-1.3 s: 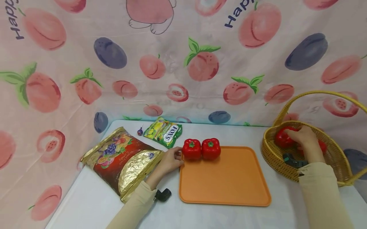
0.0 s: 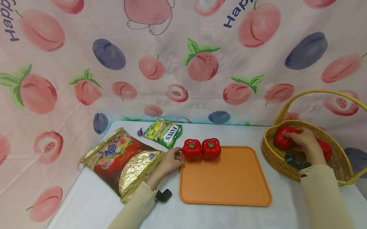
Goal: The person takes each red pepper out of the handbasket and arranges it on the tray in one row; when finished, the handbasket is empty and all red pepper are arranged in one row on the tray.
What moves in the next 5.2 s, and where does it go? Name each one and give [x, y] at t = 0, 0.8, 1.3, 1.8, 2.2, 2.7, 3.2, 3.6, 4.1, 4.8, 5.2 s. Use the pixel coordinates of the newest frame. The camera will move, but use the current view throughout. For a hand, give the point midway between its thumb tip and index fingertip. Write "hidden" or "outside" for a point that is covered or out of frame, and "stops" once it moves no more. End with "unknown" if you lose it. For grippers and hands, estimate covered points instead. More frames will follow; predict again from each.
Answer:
red bell pepper: [287, 137] [290, 137] [291, 137] [289, 138] [290, 139] [288, 139] [283, 135] [273, 134] [258, 137] [237, 144] [235, 147]
right hand: [292, 132] [296, 132] [299, 133] [296, 134] [297, 135] [295, 135] [288, 131] [279, 131] [262, 134] [240, 142] [237, 144]

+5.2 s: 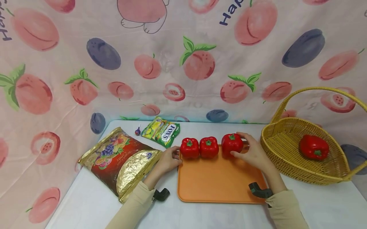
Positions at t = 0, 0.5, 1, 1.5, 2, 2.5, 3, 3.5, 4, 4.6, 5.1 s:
right hand: [234, 143] [232, 144] [231, 145] [231, 144] [230, 144] [232, 143] [241, 139] [255, 135] [275, 134] [290, 135] [296, 134]

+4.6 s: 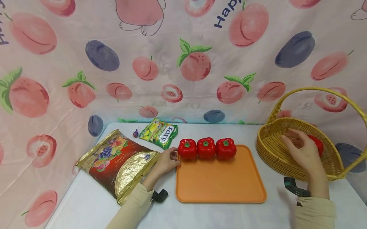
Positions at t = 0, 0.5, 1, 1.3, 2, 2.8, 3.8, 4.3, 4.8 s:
red bell pepper: [310, 146] [310, 146] [310, 146] [310, 146] [310, 146] [305, 146] [304, 143] [303, 143] [301, 143]
right hand: [285, 134] [291, 133] [296, 132] [301, 129] [315, 131] [310, 138] [311, 138] [310, 140] [308, 140]

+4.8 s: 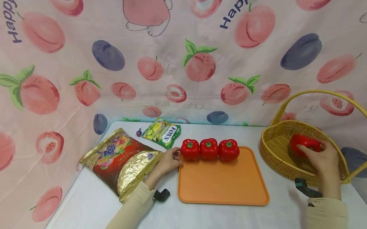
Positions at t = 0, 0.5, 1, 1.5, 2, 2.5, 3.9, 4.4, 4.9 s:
red bell pepper: [306, 146] [308, 144] [308, 143] [305, 141] [303, 140] [295, 137] [265, 137] [257, 140] [254, 144]
right hand: [313, 143] [314, 143] [315, 142] [312, 139] [311, 136] [303, 133] [273, 132] [263, 134] [256, 136]

